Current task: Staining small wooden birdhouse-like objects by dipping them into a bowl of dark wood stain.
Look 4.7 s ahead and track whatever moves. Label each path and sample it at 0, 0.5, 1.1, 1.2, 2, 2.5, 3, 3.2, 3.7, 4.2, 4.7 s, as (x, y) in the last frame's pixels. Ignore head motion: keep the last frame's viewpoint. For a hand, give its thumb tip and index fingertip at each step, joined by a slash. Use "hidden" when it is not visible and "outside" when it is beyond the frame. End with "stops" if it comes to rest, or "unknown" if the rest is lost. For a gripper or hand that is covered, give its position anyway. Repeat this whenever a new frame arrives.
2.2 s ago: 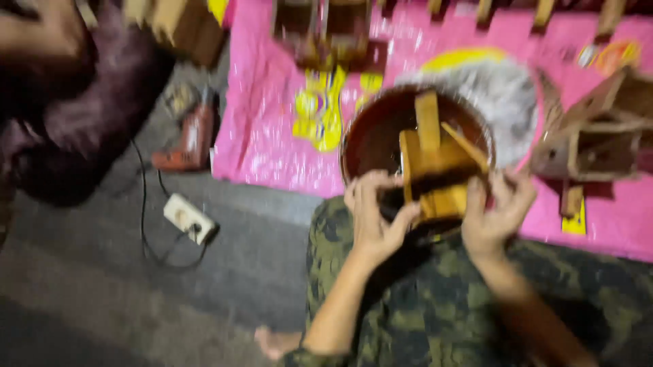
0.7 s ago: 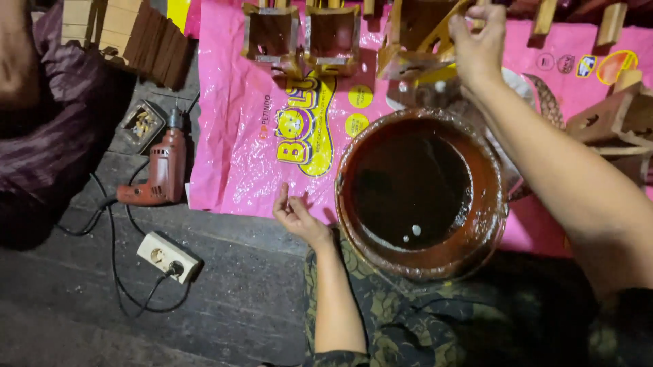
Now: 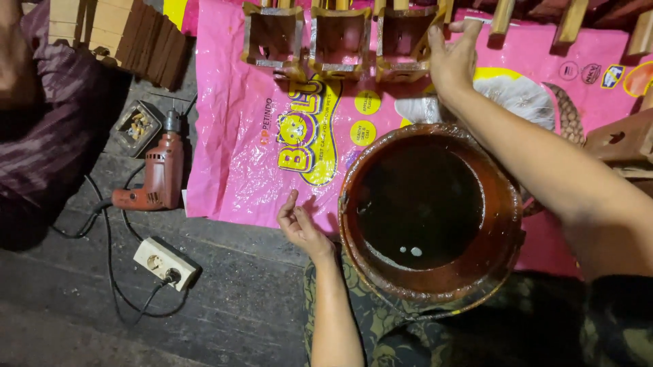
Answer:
small wooden birdhouse with peg handle: (408, 43) (402, 40) (405, 40) (405, 41) (383, 47) stops
small wooden birdhouse with peg handle: (646, 190) (646, 190) (646, 190) (646, 190) (646, 190) (646, 190) (652, 194) outside (407, 210) (401, 213) (401, 212)
left hand: (296, 206)/(293, 199) (298, 206)/(294, 197) (299, 204)/(295, 197) (299, 204)/(295, 197) (289, 205)/(288, 201) (280, 211)/(277, 206) (263, 249)/(262, 238) (256, 243)/(256, 233) (258, 224)/(263, 213) stops
right hand: (436, 29)/(455, 22) (432, 27)/(446, 25) (436, 29)/(446, 29) (436, 29)/(447, 28) (581, 142)/(588, 130) (596, 241)/(624, 234) (621, 252)/(631, 247) outside (457, 254)/(461, 233) (425, 232)/(439, 213) (426, 231)/(441, 214)

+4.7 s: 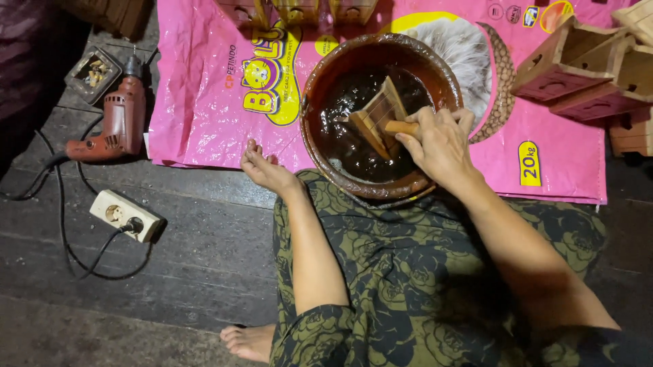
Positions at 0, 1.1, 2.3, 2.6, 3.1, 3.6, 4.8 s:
small wooden birdhouse with peg handle: (379, 118) (365, 117) (380, 99) (384, 95) (378, 93) (388, 115) (405, 113)
left hand: (248, 150)/(253, 143) (251, 150)/(258, 142) (334, 131)/(312, 128) (351, 115)/(318, 110) (365, 117)/(317, 113) (375, 129)/(336, 122) (373, 138)/(332, 141)
right hand: (400, 136)/(412, 119) (380, 108)/(384, 107) (420, 123)/(430, 104) (417, 138)/(437, 123) (407, 155)/(439, 123) (450, 139)/(475, 118) (432, 103)/(445, 75)

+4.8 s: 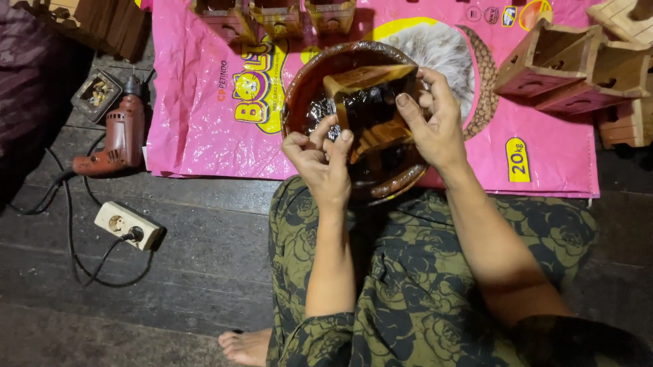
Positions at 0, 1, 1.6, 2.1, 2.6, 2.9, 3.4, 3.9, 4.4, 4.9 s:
small wooden birdhouse with peg handle: (373, 110) (379, 120) (397, 101) (395, 114) (391, 117) (390, 115) (397, 101) (397, 98) (387, 99) (383, 107)
left hand: (346, 135)/(307, 140) (352, 151)/(315, 134) (361, 159)/(326, 136) (364, 159)/(330, 136) (364, 159)/(334, 138) (363, 161)/(337, 128) (367, 160)/(336, 132) (364, 153)/(327, 135) (362, 152)/(331, 134) (357, 148)/(325, 128)
right hand: (399, 99)/(410, 72) (410, 120)/(433, 85) (429, 126)/(463, 98) (432, 127)/(465, 103) (430, 127)/(458, 99) (428, 132)/(466, 115) (432, 128)/(461, 106) (425, 127)/(459, 112) (418, 120)/(457, 106) (415, 116)/(447, 102)

